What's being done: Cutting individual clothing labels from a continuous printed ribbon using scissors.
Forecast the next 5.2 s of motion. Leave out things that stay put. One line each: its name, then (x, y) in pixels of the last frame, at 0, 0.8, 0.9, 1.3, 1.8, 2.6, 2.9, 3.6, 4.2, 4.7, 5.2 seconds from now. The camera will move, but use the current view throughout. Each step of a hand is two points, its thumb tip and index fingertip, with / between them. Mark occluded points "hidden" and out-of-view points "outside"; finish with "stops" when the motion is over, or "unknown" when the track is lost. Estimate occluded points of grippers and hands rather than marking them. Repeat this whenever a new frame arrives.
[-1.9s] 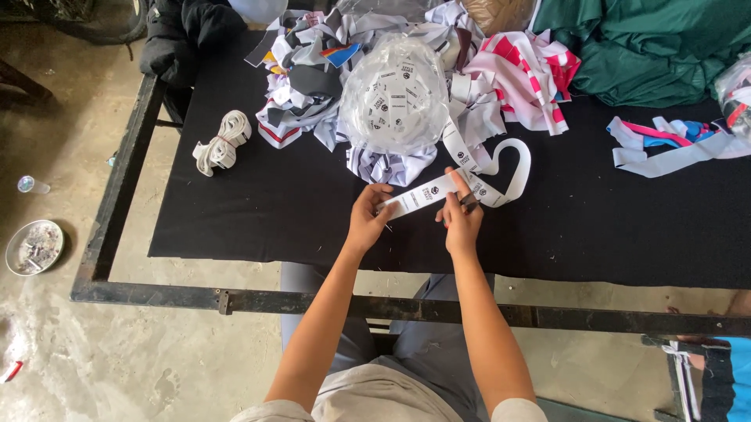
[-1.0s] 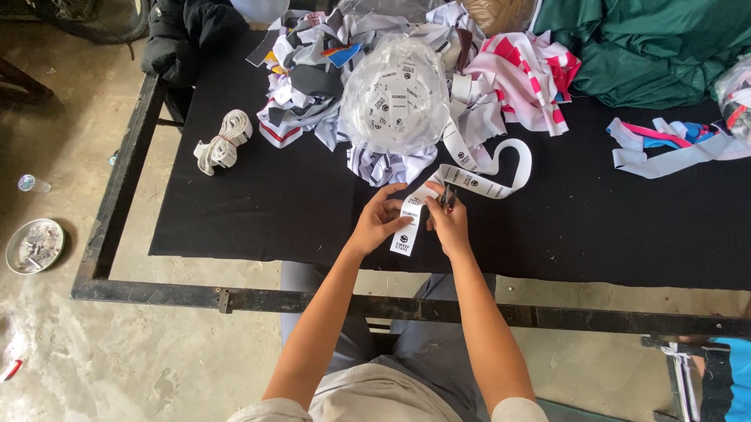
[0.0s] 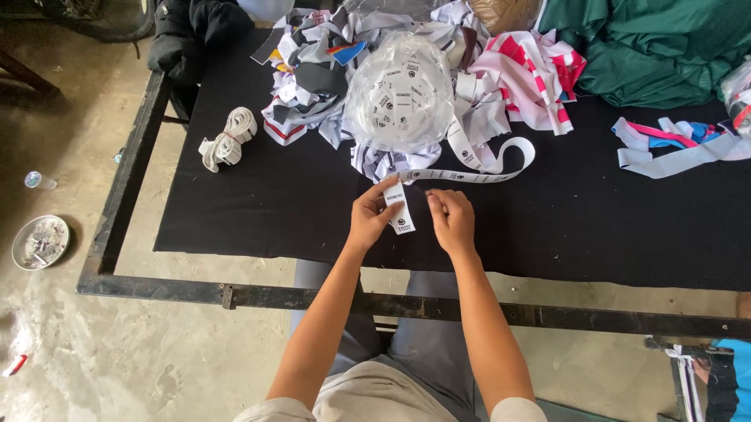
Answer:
left hand: (403, 206)/(397, 179) (417, 225)/(421, 195) stops
right hand: (431, 195)/(427, 194) (423, 199)/(430, 217) stops

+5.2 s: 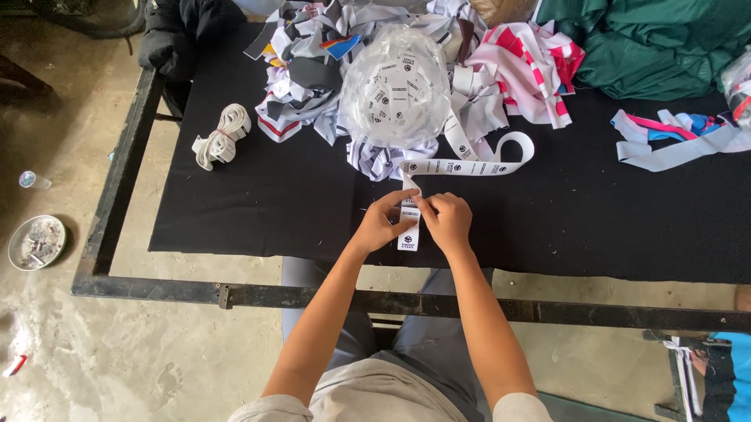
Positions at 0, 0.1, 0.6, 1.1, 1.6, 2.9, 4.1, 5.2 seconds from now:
white printed label ribbon: (469, 168) (469, 168) (468, 172) (467, 172) (471, 168) (484, 167) stops
small black thread scissors: hidden hidden (437, 196) (442, 197) (447, 196) (447, 106) (452, 177) (434, 200)
single white printed label: hidden hidden (407, 217) (413, 208) (418, 204) (411, 110) hidden hidden
left hand: (414, 223)/(418, 193) (415, 223)/(419, 193) (411, 214)/(407, 185) (412, 213)/(404, 186) (414, 212)/(413, 202) (408, 207)/(410, 203) (399, 196)/(385, 171) (404, 206)/(397, 186)
right hand: (416, 198)/(425, 211) (415, 198)/(424, 212) (426, 194)/(426, 189) (420, 203)/(427, 188) (427, 197)/(434, 193) (425, 108)/(435, 109) (443, 169)/(433, 170) (417, 199)/(408, 193)

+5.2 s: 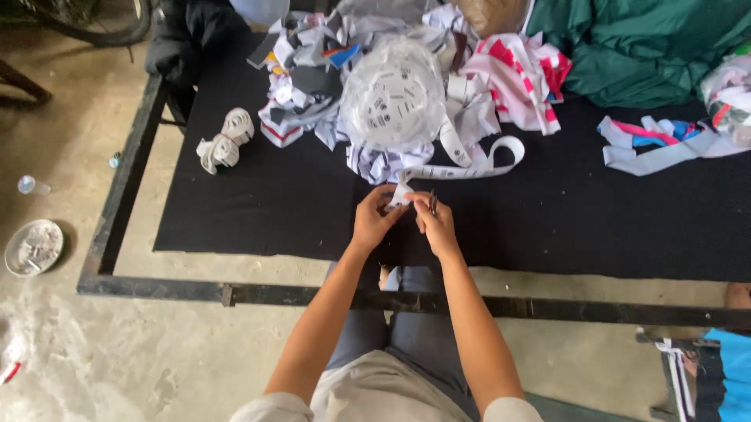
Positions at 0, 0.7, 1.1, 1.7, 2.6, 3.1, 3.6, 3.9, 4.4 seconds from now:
left hand: (404, 209)/(397, 190) (410, 212)/(400, 198) (399, 203)/(394, 189) (391, 204)/(388, 183) (390, 205)/(389, 184) (392, 203)/(393, 184) (398, 203)/(396, 185) (394, 201)/(392, 182) (390, 203)/(389, 187)

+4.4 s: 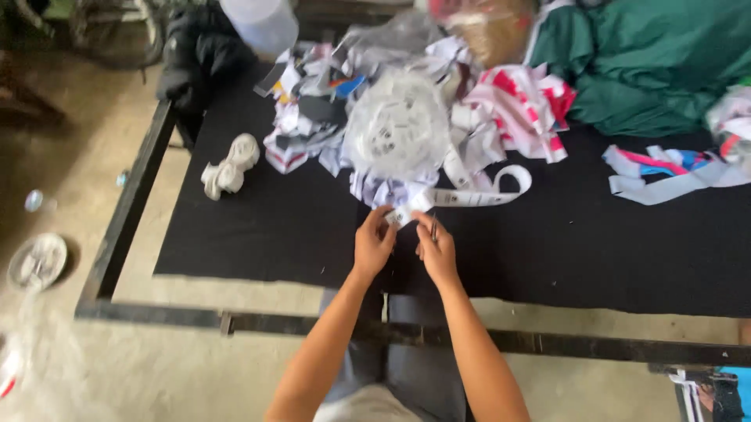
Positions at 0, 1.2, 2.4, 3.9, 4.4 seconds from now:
white printed label ribbon: (479, 198) (476, 195) (485, 212) (484, 214) (479, 217)
left hand: (392, 225)/(391, 209) (384, 215)/(374, 196) (409, 230)/(412, 228) stops

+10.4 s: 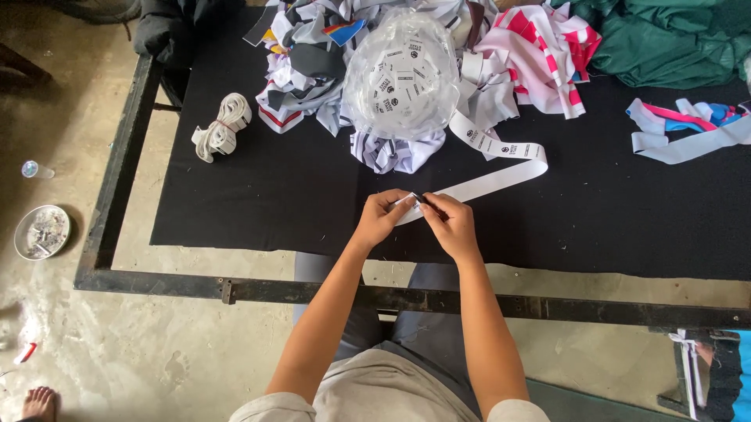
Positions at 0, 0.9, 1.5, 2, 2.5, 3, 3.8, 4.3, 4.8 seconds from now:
white printed label ribbon: (495, 181) (495, 181) (494, 182) (495, 181) (495, 182) (494, 182) (489, 181) (481, 179) (479, 178)
small black thread scissors: (428, 204) (428, 202) (440, 195) (437, 197) (448, 197) (449, 196) (445, 203) (449, 208) (436, 210)
left hand: (412, 200)/(417, 202) (412, 202)/(418, 203) (413, 196)/(417, 196) (417, 202)/(420, 199) (416, 199)/(414, 192) (370, 173)/(371, 173) (422, 215)/(425, 208) (400, 188)/(401, 189) (415, 203)/(410, 180)
right hand: (420, 204)/(421, 196) (421, 201)/(420, 195) (430, 198)/(427, 191) (422, 202)/(425, 199) (422, 201)/(425, 192) (421, 206)/(426, 195) (430, 205)/(425, 200) (434, 198)/(433, 193) (418, 205)/(424, 215)

